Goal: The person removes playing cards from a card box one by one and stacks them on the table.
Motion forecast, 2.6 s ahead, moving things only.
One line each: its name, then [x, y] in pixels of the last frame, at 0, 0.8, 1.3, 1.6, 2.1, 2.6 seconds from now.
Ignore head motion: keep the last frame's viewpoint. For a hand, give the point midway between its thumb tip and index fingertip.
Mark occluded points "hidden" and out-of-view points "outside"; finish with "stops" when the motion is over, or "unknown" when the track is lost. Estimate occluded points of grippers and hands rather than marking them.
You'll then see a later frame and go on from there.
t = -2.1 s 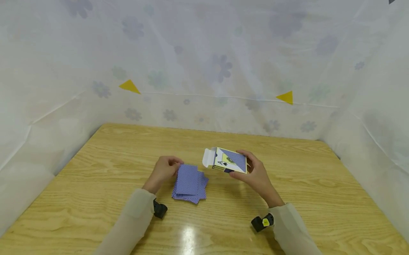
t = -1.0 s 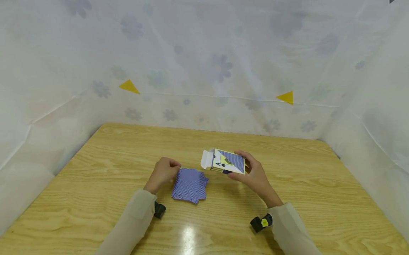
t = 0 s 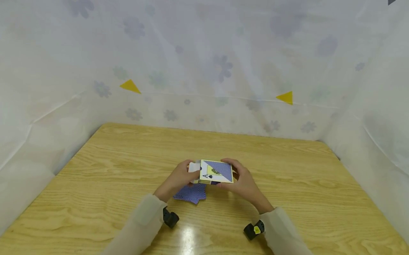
playing card box: [215, 172] [217, 171] [220, 169] [225, 165] [228, 162] [228, 162]
blue-backed playing card: hidden [199, 167] [196, 167] [200, 163] [198, 159] [193, 159]
left hand: [202, 169] [203, 170] [197, 167] [193, 163] [185, 158] [181, 154]
right hand: [221, 172] [222, 171] [224, 170] [230, 166] [234, 164] [234, 164]

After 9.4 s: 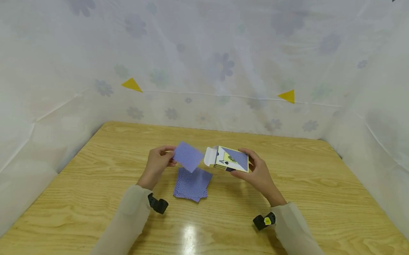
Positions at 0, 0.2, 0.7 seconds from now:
blue-backed playing card: [188, 157] [183, 164] [188, 172]
left hand: [177, 150] [177, 152] [184, 157]

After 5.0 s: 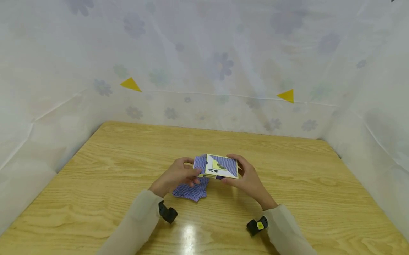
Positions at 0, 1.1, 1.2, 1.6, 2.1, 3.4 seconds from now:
playing card box: [221, 166] [229, 161] [229, 161] [230, 161] [230, 161] [234, 169]
blue-backed playing card: [200, 164] [190, 155] [188, 155] [183, 159] [188, 173] [193, 185]
left hand: [200, 166] [177, 152] [176, 151] [172, 151] [182, 160] [184, 165]
right hand: [226, 168] [235, 162] [235, 162] [235, 162] [236, 162] [239, 170]

